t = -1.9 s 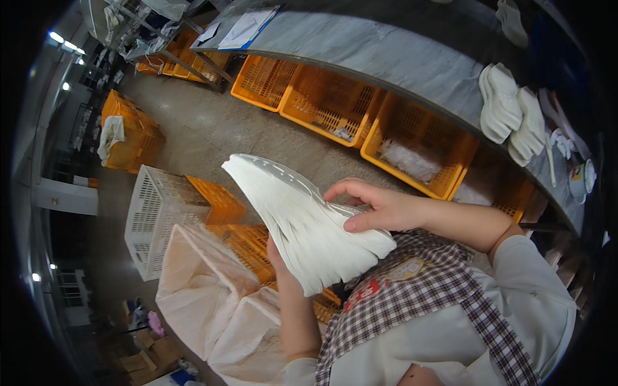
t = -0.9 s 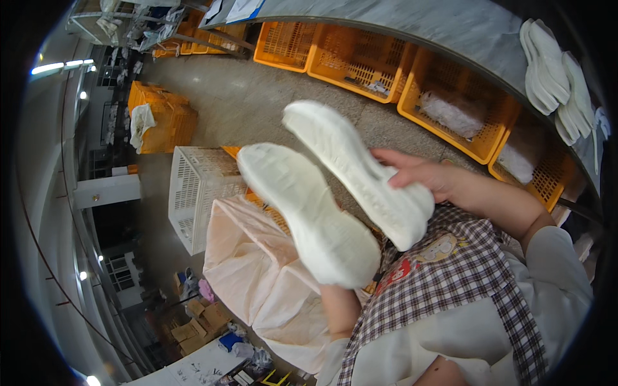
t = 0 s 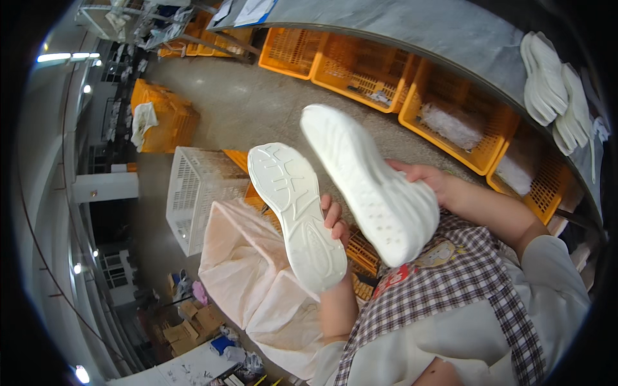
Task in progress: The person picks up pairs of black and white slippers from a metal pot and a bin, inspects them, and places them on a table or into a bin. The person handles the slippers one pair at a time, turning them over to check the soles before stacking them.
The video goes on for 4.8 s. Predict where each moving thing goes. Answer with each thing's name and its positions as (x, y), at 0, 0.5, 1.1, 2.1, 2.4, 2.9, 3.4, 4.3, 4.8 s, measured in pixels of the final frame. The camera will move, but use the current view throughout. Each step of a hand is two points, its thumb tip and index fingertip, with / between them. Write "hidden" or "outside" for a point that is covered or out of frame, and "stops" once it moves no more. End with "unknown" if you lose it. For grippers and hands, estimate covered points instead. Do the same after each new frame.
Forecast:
stack of white shoe soles: (338, 198) (343, 202) (313, 328) (348, 303) (347, 299) hidden hidden hidden hidden
stack of white shoe soles: hidden hidden hidden hidden hidden hidden hidden outside (285, 162)
left hand: (291, 211)/(315, 181) (307, 219)/(315, 201) (304, 341)/(304, 326) (366, 310)/(343, 317) (355, 311)/(344, 316) (261, 245)/(244, 252) (388, 164)/(364, 143) (445, 94)/(423, 68) (302, 155)/(323, 128)
right hand: (404, 181)/(369, 164) (378, 203)/(352, 175) (296, 296)/(284, 276) (373, 258)/(371, 243) (371, 258)/(366, 248) (491, 24)/(486, 14) unknown

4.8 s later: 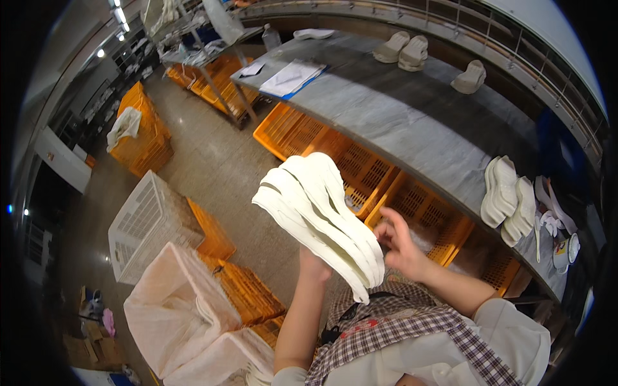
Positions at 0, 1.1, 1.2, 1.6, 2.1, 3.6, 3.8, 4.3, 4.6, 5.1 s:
stack of white shoe soles: (321, 220) (295, 278) (295, 279) (297, 272) (311, 268) (340, 265) (343, 264) (349, 262) (353, 260) (359, 263)
left hand: (309, 223)/(326, 208) (286, 264)/(306, 247) (288, 266)/(306, 248) (288, 268)/(299, 244) (299, 266)/(296, 245) (293, 275)/(304, 258) (284, 278)/(303, 257) (296, 278)/(311, 253) (301, 267)/(318, 248) (316, 265)/(329, 251)
right hand: (380, 260)/(375, 216) (320, 276)/(322, 248) (322, 280)/(323, 250) (329, 291)/(324, 259) (340, 287)/(331, 253) (371, 262)/(350, 248) (379, 252)/(353, 240) (384, 259)/(353, 248) (379, 262)/(353, 254) (382, 266)/(360, 252)

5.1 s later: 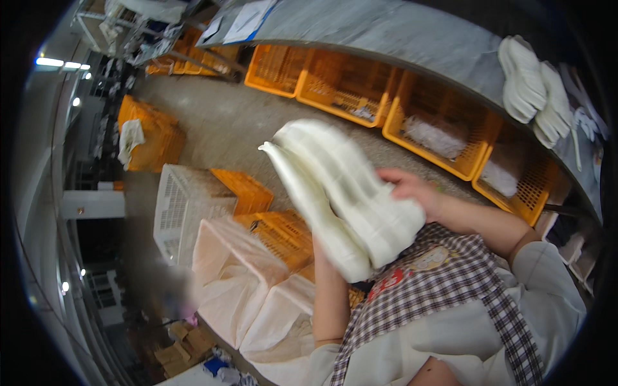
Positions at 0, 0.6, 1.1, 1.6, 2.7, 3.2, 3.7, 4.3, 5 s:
stack of white shoe soles: (340, 201) (360, 186) (368, 184) (355, 221) (348, 321) (311, 334) (327, 326) hidden hidden
single white shoe sole: (556, 96) (556, 96) (536, 79) (372, 193) (334, 302) (314, 327) hidden hidden hidden
left hand: (318, 203)/(333, 182) (342, 175)/(355, 163) (352, 176)/(371, 160) (350, 232)/(352, 194) (348, 352)/(331, 340) (323, 340)/(310, 344) (327, 323)/(322, 333) (252, 272)/(238, 275) (293, 157)/(272, 150)
right hand: (392, 189)/(366, 175) (565, 97)/(578, 94) (556, 124)/(549, 95) (390, 221)/(374, 182) (302, 297)/(299, 295) (341, 283)/(342, 280) (336, 278)/(339, 273) (328, 75)/(327, 69) outside

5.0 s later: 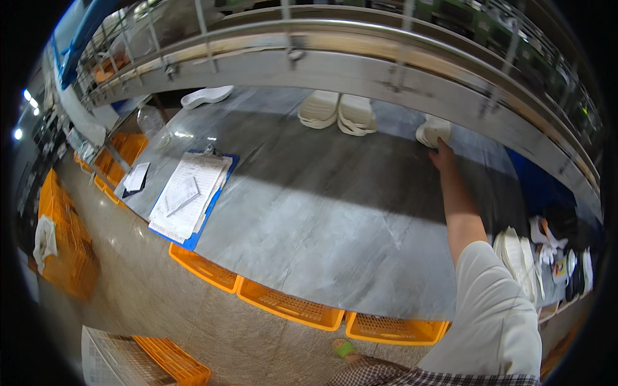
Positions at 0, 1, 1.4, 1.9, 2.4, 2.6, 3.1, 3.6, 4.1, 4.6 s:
stack of white shoe soles: (434, 131) outside hidden hidden hidden outside hidden hidden hidden hidden
left hand: outside outside/(215, 379) outside outside outside outside outside outside outside outside
right hand: (433, 141)/(438, 139) outside outside outside outside outside outside outside outside outside

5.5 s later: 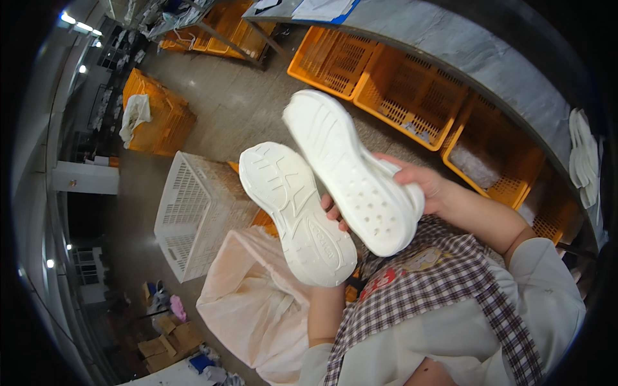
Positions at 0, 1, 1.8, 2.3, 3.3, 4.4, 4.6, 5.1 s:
stack of white shoe soles: (326, 191) (333, 184) (325, 193) (300, 383) (335, 361) hidden hidden hidden
single white shoe sole: (582, 150) (589, 141) (342, 162) (304, 377) hidden hidden hidden hidden
left hand: (295, 218)/(317, 193) (351, 172)/(364, 166) (306, 202)/(331, 178) (300, 382)/outside (330, 347)/(324, 351) (287, 150)/(261, 143) (306, 147)/(282, 139) (319, 109)/(307, 94)
right hand: (400, 179)/(341, 165) (591, 138)/(598, 131) (374, 180)/(355, 165) (301, 296)/(293, 293) (307, 300)/(300, 301) (473, 0)/(482, 3) outside (488, 17)/(485, 15)

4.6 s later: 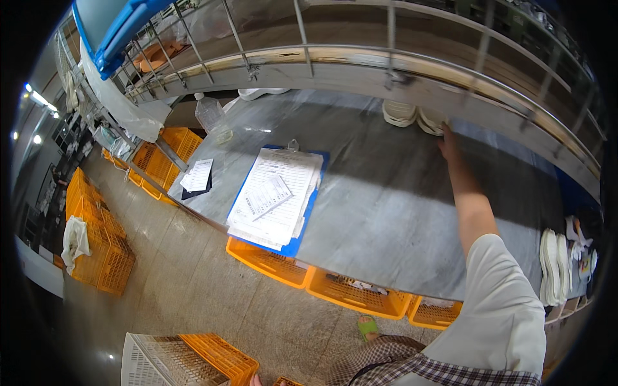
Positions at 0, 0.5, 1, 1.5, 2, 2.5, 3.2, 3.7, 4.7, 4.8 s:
stack of white shoe soles: (431, 122) (444, 153) (218, 334) (151, 358) (160, 358) (172, 354) (162, 350) (166, 369) (160, 362) (160, 363)
left hand: (285, 383)/(255, 377) (290, 348)/(271, 330) (229, 309)/(232, 290) (163, 344)/(176, 330) (176, 341)/(189, 331) (181, 335)/(198, 325) (201, 344)/(182, 326) (181, 353)/(178, 331) (167, 355)/(180, 340) (168, 355)/(183, 340)
right hand: (437, 124)/(444, 124) (470, 177)/(465, 172) (302, 373)/(307, 326) outside/(188, 344) (179, 371)/(181, 337) (180, 359)/(188, 333) (207, 380)/(198, 344) (209, 367)/(182, 343) (195, 362)/(186, 345) (194, 366)/(185, 346)

